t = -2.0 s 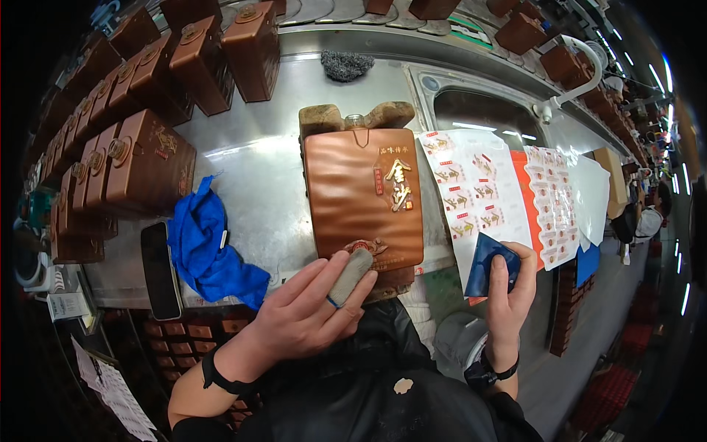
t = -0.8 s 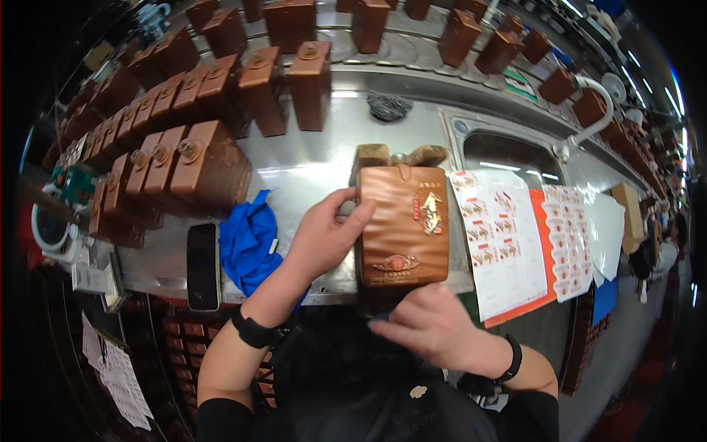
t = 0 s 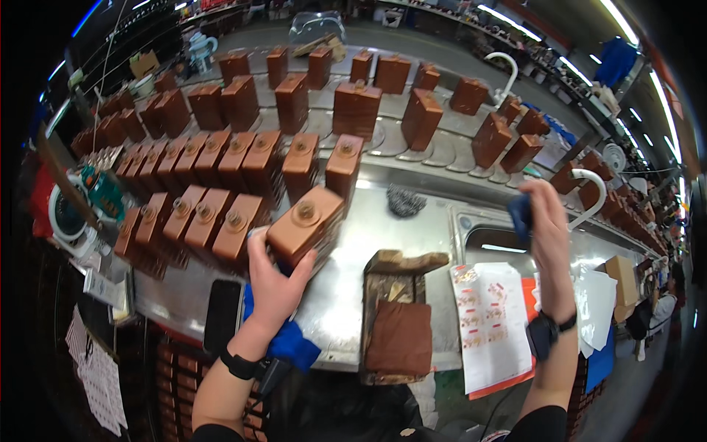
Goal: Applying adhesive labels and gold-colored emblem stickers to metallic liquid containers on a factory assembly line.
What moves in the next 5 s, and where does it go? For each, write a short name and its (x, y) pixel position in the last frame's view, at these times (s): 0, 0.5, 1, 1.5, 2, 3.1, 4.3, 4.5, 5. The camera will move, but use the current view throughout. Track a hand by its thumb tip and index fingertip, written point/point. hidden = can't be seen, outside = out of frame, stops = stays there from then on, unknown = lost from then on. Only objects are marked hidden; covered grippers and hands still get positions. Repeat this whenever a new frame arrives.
copper-colored rectangular bottle: (306, 230) (289, 226) stops
copper-colored rectangular bottle: (421, 119) (438, 118) (477, 161) (407, 321) (391, 318) (402, 316) (418, 301) stops
dark blue squeegee card: (520, 218) (448, 136) (533, 199) (454, 321) (532, 314) (523, 285) (473, 320) (473, 318) (469, 312)
gold calligraphy label: (497, 293) (497, 293) (497, 293) (497, 293) (497, 293) (498, 273) (436, 308) stops
left hand: (311, 254)/(277, 229) (294, 259)/(248, 228) (342, 316)/(302, 267) (390, 301)/(384, 283) (375, 367)/(365, 296) (402, 373)/(375, 285) (424, 313)/(415, 265) (424, 310)/(414, 264) (425, 301)/(410, 261)
right hand: (534, 188)/(520, 188) (433, 113)/(461, 106) (505, 161)/(505, 136) (431, 285)/(417, 288) (520, 287)/(518, 287) (507, 268)/(517, 256) (445, 297)/(449, 292) (444, 293)/(448, 287) (440, 287)/(445, 281)

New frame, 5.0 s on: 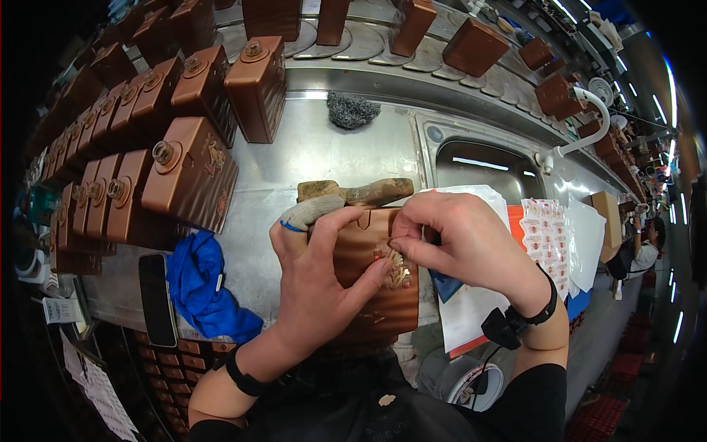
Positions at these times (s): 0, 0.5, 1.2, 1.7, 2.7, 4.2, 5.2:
copper-colored rectangular bottle: (367, 274) (363, 271) (356, 267) (354, 264) (343, 258) (337, 254) (330, 253)
dark blue squeegee card: (445, 284) (443, 282) (436, 274) (432, 273) (421, 266) (397, 177) (457, 294)
gold calligraphy label: (394, 269) (389, 263) (381, 256) (379, 252) (367, 241) (358, 224) (358, 224)
left hand: (382, 266)/(357, 211) (375, 269)/(354, 209) (368, 263)/(346, 205) (362, 257)/(344, 203) (365, 272)/(331, 195) (357, 276)/(322, 192) (372, 332)/(381, 260)
right hand: (403, 246)/(411, 237) (400, 241)/(407, 234) (393, 233)/(401, 227) (390, 232)/(400, 225) (378, 225)/(389, 216) (381, 211)/(370, 185) (436, 308)/(449, 284)

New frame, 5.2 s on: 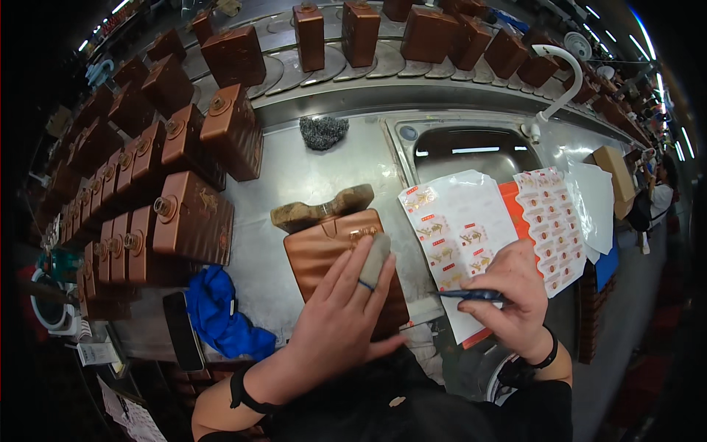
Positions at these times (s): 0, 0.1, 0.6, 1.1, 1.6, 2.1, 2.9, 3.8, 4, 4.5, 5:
dark blue squeegee card: (473, 295) (474, 295) (469, 292) (470, 288) (471, 280) (477, 284) (469, 280) (468, 280) (470, 280) (459, 272) (390, 308)
left hand: (400, 343)/(395, 274) (396, 335)/(384, 270) (387, 332)/(370, 265) (393, 335)/(387, 266) (398, 321)/(375, 248) (381, 326)/(370, 282) (377, 322)/(388, 285) (367, 330)/(388, 309) (385, 329)/(397, 284) (383, 334)/(380, 298) (389, 326)/(347, 249)
right hand: (455, 312)/(462, 288) (461, 306)/(469, 283) (456, 301)/(465, 281) (457, 297)/(467, 275) (458, 290)/(468, 269) (464, 293)/(476, 273) (457, 290)/(468, 270) (457, 290)/(468, 269) (457, 290)/(468, 269) (451, 282)/(457, 258) (399, 308)/(380, 293)

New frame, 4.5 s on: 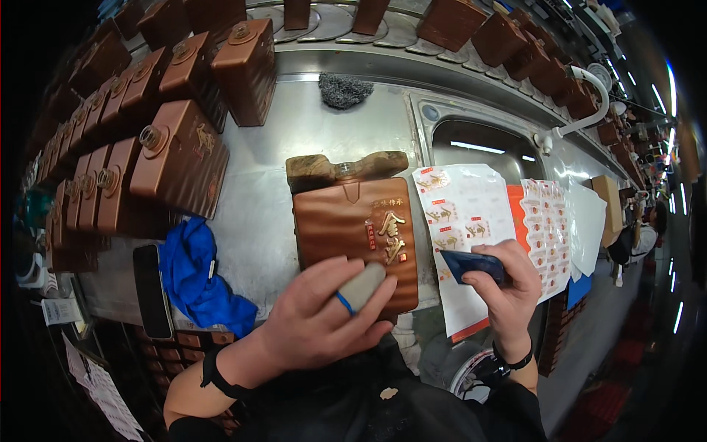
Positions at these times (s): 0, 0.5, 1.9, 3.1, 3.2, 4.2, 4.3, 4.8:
dark blue squeegee card: (472, 266) (403, 295) (513, 222) (547, 299) (547, 297) (476, 327) (447, 326) (392, 342)
red and gold emblem sticker: hidden hidden hidden (543, 280) (544, 279) (410, 328) (371, 334) (360, 291)
left hand: (383, 322)/(390, 282) (389, 314)/(361, 223) (397, 308)/(402, 243) (354, 304)/(386, 230) (354, 304)/(385, 230) (306, 314)/(287, 245) (293, 303)/(265, 228) (354, 306)/(295, 231)
right hand: (461, 275)/(472, 252) (411, 296)/(396, 277) (503, 230)/(508, 212) (553, 272)/(548, 284) (553, 272)/(548, 283) (443, 326)/(444, 320) (400, 327)/(402, 321) (379, 302)/(383, 296)

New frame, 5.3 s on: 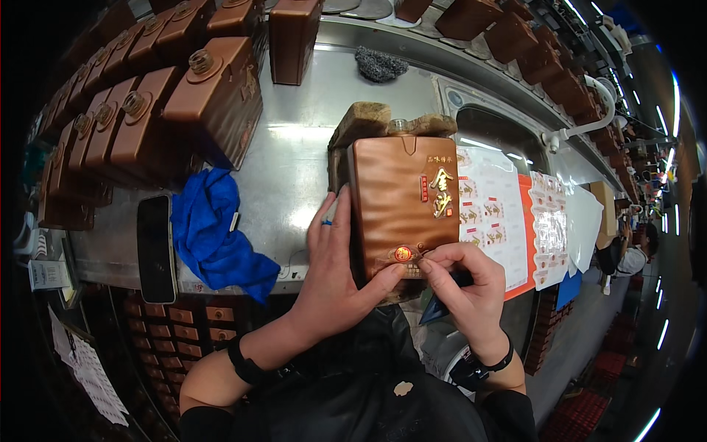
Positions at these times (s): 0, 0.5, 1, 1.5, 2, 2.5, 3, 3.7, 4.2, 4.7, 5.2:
dark blue squeegee card: (436, 306) (440, 305) (497, 152) (520, 224) (429, 306) (432, 305) (431, 302) (428, 303) (429, 301) (449, 298) (428, 271)
red and gold emblem sticker: (403, 256) (405, 255) (474, 134) (486, 172) (399, 255) (398, 257) (396, 256) (397, 256) (395, 257) (392, 255) (389, 255)
left hand: (394, 271)/(343, 193) (394, 274)/(346, 192) (388, 284)/(345, 185) (383, 292)/(343, 182) (392, 271)/(336, 186) (388, 273)/(336, 187) (386, 275)/(335, 187) (385, 264)/(332, 184) (381, 262)/(332, 184) (374, 257)/(332, 183) (375, 256)/(333, 183)
right hand: (425, 265)/(429, 258) (428, 264)/(430, 256) (485, 129)/(488, 133) (505, 177)/(505, 177) (418, 271)/(422, 260) (421, 267)/(425, 260) (416, 266)/(424, 255) (411, 265)/(426, 239) (413, 261)/(431, 233) (451, 256)/(459, 231) (428, 276)/(435, 232)

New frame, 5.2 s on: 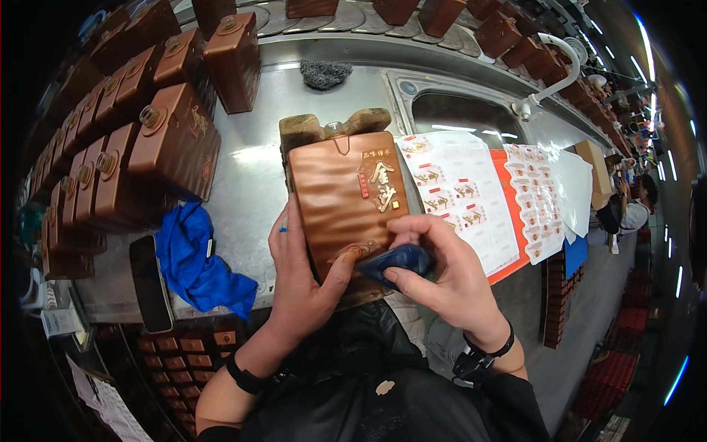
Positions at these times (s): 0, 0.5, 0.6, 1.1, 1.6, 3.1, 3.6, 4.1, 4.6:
dark blue squeegee card: (395, 265) (454, 243) (436, 254) (378, 308) (396, 301) (492, 255) (492, 256) (393, 258) (350, 271)
left hand: (349, 258)/(294, 196) (356, 261)/(295, 197) (357, 261)/(295, 197) (352, 306)/(297, 212) (343, 309)/(314, 232) (351, 306)/(366, 274) (342, 315)/(354, 280) (350, 289)/(303, 206) (350, 286)/(312, 202)
right hand: (396, 270)/(397, 225) (433, 245)/(432, 226) (429, 252)/(428, 232) (382, 326)/(358, 296) (380, 305)/(365, 285) (482, 255)/(489, 238) (482, 254)/(490, 238) (387, 265)/(392, 239) (351, 274)/(350, 252)

